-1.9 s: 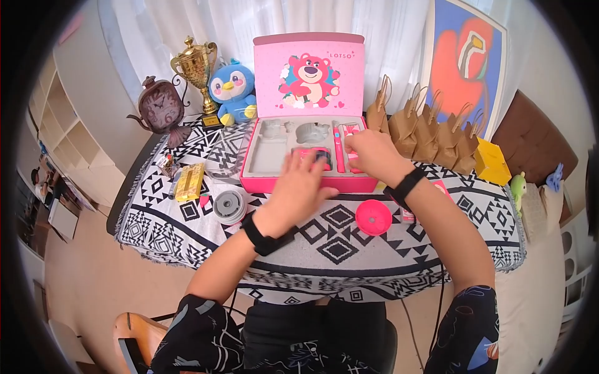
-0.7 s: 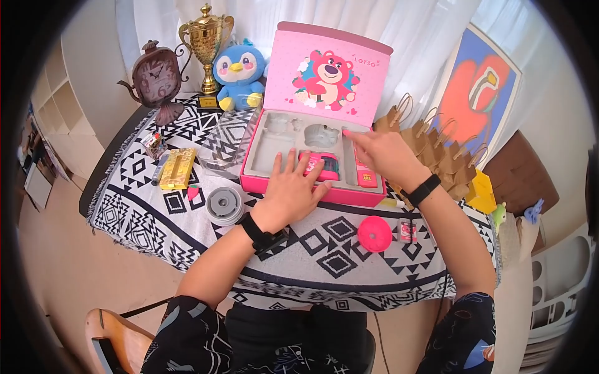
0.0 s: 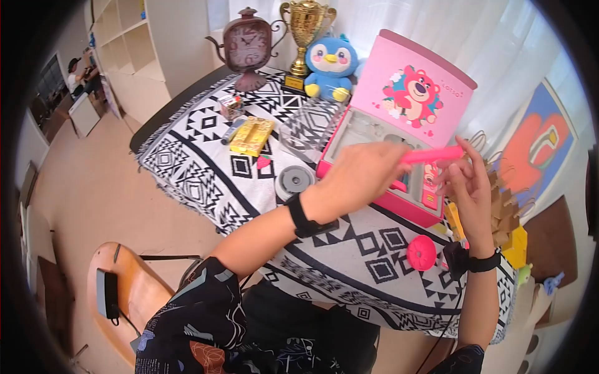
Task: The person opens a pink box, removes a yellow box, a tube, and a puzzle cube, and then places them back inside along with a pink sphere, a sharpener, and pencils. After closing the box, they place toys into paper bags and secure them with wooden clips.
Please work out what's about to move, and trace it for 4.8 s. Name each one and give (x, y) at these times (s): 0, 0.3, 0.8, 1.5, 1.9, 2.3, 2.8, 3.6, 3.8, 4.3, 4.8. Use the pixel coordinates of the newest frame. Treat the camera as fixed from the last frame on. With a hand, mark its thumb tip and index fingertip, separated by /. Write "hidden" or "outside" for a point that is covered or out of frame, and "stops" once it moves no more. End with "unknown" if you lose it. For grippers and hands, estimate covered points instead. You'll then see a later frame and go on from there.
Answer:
thick pink pen: (432, 155) (230, 94) (224, 140) stops
pink pencil sharpener: (398, 183) (398, 183) (391, 173) (412, 163) (445, 174) (452, 186) (452, 190) (456, 194) (462, 192) (460, 196) (461, 197)
left hand: (406, 173)/(406, 156) (224, 108)/(216, 114) (233, 124)/(219, 113) (356, 186)/(355, 170) (438, 171)/(423, 156) (436, 176)/(431, 172) (433, 199)/(429, 175) (437, 192)/(434, 169) (433, 197)/(436, 166) (431, 210)/(441, 168) (430, 209)/(442, 171)
right hand: (451, 168)/(450, 147) (412, 167)/(415, 162) (392, 188)/(402, 167) (408, 173)/(419, 151) (432, 189)/(455, 165) (434, 201)/(462, 170) (435, 204)/(461, 176) (434, 212)/(462, 181) (455, 204)/(475, 174) (446, 213)/(463, 178) (444, 214)/(461, 182)

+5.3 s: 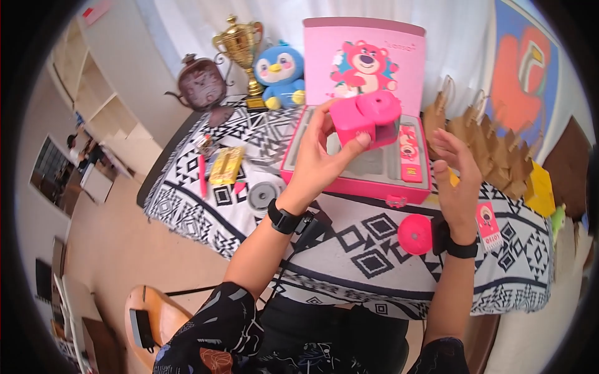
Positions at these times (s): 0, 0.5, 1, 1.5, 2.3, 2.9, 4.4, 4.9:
pink pencil sharpener: (366, 120) (226, 115) (240, 126) stops
pink bear-print pencil box: (409, 152) (409, 152) (409, 152) (409, 152) (409, 154) (444, 152) (395, 153) (393, 150)
left hand: (369, 141)/(346, 100) (231, 119)/(208, 114) (245, 129)/(229, 126) (384, 139)/(380, 131) (413, 132)/(399, 131) (440, 155)/(436, 128) (374, 144)/(370, 144) (366, 138)/(365, 138)
right hand: (431, 158)/(442, 132) (434, 154)/(440, 144) (437, 165)/(439, 169) (416, 175)/(418, 182) (427, 173)/(432, 166) (478, 148)/(482, 139) (447, 151)/(448, 141) (452, 150)/(452, 141)

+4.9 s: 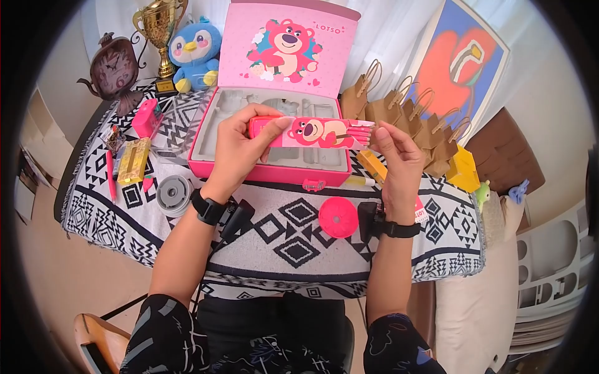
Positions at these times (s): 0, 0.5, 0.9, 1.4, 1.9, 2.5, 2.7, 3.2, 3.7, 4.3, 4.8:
pink bear-print pencil box: (313, 133) (305, 138) (306, 136) (297, 124) (305, 132) (313, 149) (320, 155) (305, 131) (319, 149) (325, 166) (315, 140)
pair of pink pencils: hidden (342, 142) (353, 141) (444, 196) (433, 216) (429, 219) (427, 220) (413, 229) stops
pink pencil: hidden hidden hidden hidden hidden (362, 161) (371, 165) (427, 161) (410, 203) (401, 208) (391, 213)
pair of pink pencils: hidden hidden hidden hidden hidden hidden hidden hidden hidden (380, 189) (447, 196)
left hand: (283, 120)/(281, 120) (283, 120)/(280, 126) (282, 120)/(280, 124) (270, 108)/(274, 114) (280, 115)/(281, 120) (293, 129)/(291, 134) (300, 137)/(298, 141) (282, 118)/(282, 123) (294, 130)/(292, 135) (307, 147)/(305, 149) (291, 123)/(290, 128)
right hand: (378, 133)/(378, 124) (355, 143)/(356, 133) (374, 140)/(370, 138) (468, 210)/(467, 212) (448, 228)/(460, 221) (364, 167)/(365, 157) (374, 170)/(373, 164) (448, 192)/(445, 189) (410, 215)/(415, 207) (379, 197)/(378, 188) (461, 217)/(458, 217)

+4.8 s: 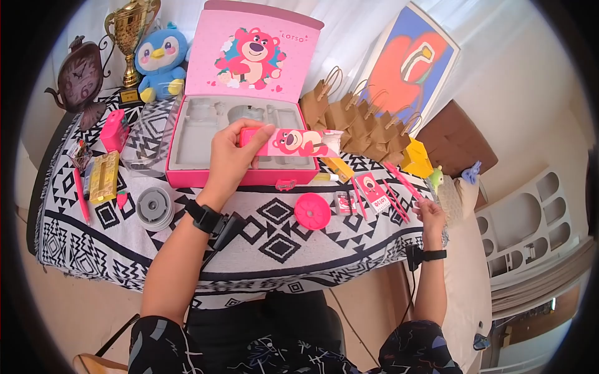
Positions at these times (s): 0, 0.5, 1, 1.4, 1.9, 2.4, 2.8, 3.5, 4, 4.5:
pink bear-print pencil box: (291, 142) (293, 145) (299, 158) (301, 166) (285, 135) (285, 132) (284, 134) (72, 120) (94, 210) (94, 210)
pair of pink pencils: (404, 182) (394, 189) (395, 192) stops
pink pencil: hidden hidden hidden (340, 184) (390, 176) (388, 183) hidden hidden (386, 168) (386, 168)
left hand: (269, 128)/(267, 133) (271, 131)/(269, 135) (281, 140)/(279, 144) (285, 146)/(282, 148) (263, 122)/(261, 126) (256, 118)/(260, 123) (255, 119)/(258, 125) (46, 147)/(50, 142) (54, 189)/(48, 187) (319, 101)/(305, 89)
right hand: (420, 199)/(417, 199) (407, 201)/(407, 204) (357, 188)/(356, 168) (334, 189)/(333, 184) (401, 193)/(399, 191) (392, 188)/(394, 186) (376, 162)/(381, 154) (363, 130)/(354, 127) (351, 141)/(347, 142) (354, 144)/(350, 146)

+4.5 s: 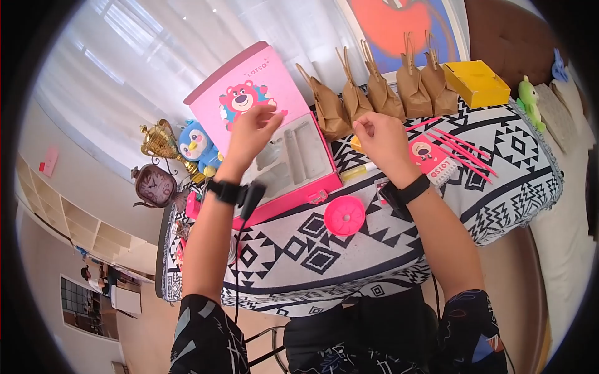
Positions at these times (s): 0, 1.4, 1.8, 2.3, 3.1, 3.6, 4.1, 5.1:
brown paper bag: (331, 112) (331, 140) (335, 116) (319, 112) (285, 102) (301, 116) (330, 137) (240, 110)
wooden clip: hidden (344, 111) (372, 93) (372, 89) (360, 194) stops
left hand: (283, 116)/(275, 110) (324, 112)/(322, 108) (328, 126)/(297, 98) (305, 133)/(288, 110) (235, 97)/(255, 91) (248, 100)/(277, 97) (286, 104)/(307, 113) (222, 98)/(238, 99)
right hand: (357, 124)/(359, 127) (343, 120)/(342, 96) (376, 87)/(379, 80) (388, 84)/(381, 77) (346, 145)/(357, 145) (361, 115)/(355, 101) (363, 139)/(371, 110) (420, 148)/(431, 113)

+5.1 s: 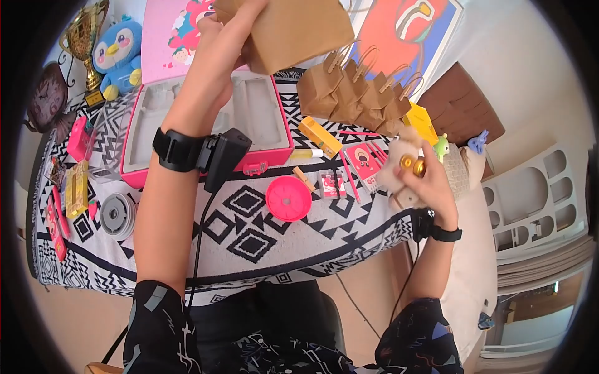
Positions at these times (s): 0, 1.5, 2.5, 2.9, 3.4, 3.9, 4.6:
brown paper bag: (295, 28) (187, 5) (249, 72) (256, 65) stops
brown paper bag: (318, 92) (318, 92) (318, 92) (320, 87) (399, 45) (365, 46) (317, 25)
wooden clip: hidden hidden hidden hidden (448, 21) (448, 36) (334, 219)
small tan plush toy: (404, 166) (349, 212) stops
left hand: outside/(243, 12) (292, 11)/(292, 30) outside/(223, 1) outside (342, 49)/(288, 25) (357, 72)/(328, 11) (312, 14)/(277, 12)
right hand: (400, 165)/(411, 141) (388, 50)/(377, 60) (303, 48)/(316, 70) (338, 74)/(349, 79) (451, 60)/(441, 67) (459, 63)/(455, 54) (334, 206)/(342, 203)

